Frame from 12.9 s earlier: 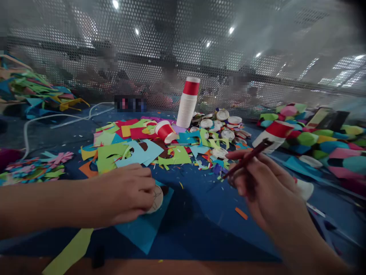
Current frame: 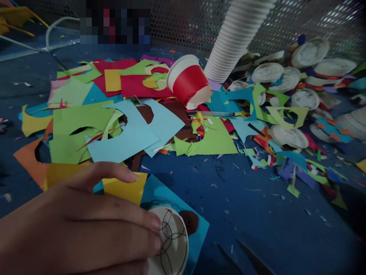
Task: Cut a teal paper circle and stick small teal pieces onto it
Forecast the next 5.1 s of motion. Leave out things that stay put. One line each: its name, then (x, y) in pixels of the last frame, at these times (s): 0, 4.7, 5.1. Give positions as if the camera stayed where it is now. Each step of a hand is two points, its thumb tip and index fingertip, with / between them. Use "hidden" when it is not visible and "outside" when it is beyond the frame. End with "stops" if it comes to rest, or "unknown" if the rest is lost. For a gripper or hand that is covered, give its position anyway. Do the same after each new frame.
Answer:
teal paper sheet with white cup base: hidden outside (151, 258)

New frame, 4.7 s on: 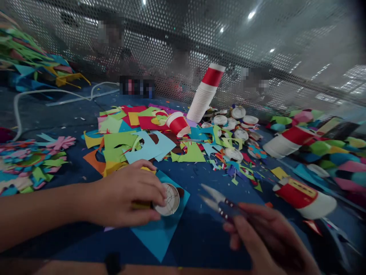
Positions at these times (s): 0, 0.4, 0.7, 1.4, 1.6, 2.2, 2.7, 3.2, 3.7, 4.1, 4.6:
teal paper sheet with white cup base: (163, 212) (163, 206) (176, 174) (198, 135) (191, 138) (124, 51) (120, 80) (129, 93) (137, 105) outside (257, 5)
dark red thread snips: (249, 222) (213, 176) (213, 184) (213, 184) (213, 184) (213, 184) (213, 184) (217, 180) (239, 172) (355, 123) hidden
left hand: (159, 213)/(166, 207) (166, 211)/(183, 173) (181, 177)/(186, 137) (189, 158)/(169, 106) (188, 139)/(178, 124) (126, 49)/(122, 54) (120, 91)/(111, 78) unknown
right hand: (238, 212)/(242, 208) (228, 175)/(205, 157) (216, 131)/(212, 130) (206, 138)/(200, 131) (198, 146)/(195, 135) (320, 103)/(314, 138) (232, 136)/(231, 130) (202, 171)/(217, 175) (220, 158)/(227, 162) (305, 85)/(280, 107) (318, 6)/(331, 33)

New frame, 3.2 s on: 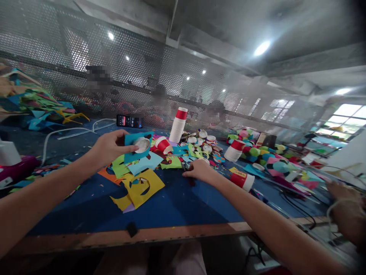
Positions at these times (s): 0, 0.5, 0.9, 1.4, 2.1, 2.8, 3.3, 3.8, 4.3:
teal paper sheet with white cup base: (142, 129) (146, 134) (152, 99) (183, 107) (165, 113) (149, 107) (139, 96) (153, 122) (158, 136)
dark red thread snips: (191, 175) (200, 166) (216, 135) (213, 106) (191, 110) (165, 143) (167, 135) (172, 143) (170, 152)
right hand: (183, 175)/(193, 174) (192, 162)/(196, 164) (209, 123)/(207, 131) (197, 108)/(205, 111) (183, 106)/(185, 110) (162, 134)/(162, 136) (166, 131)/(165, 132) (171, 142)/(170, 149) (170, 152)/(166, 161)

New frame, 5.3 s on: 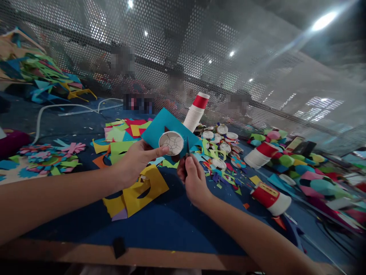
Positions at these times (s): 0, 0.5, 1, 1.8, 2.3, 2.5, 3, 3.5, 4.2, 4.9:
left hand: (174, 147)/(169, 148) (178, 153)/(172, 151) (178, 154)/(172, 149) (174, 156)/(171, 149) (175, 156)/(172, 149) (177, 156)/(172, 149) (174, 155)/(171, 151) (172, 152)/(169, 148) (171, 156)/(169, 149) (172, 157)/(169, 152)

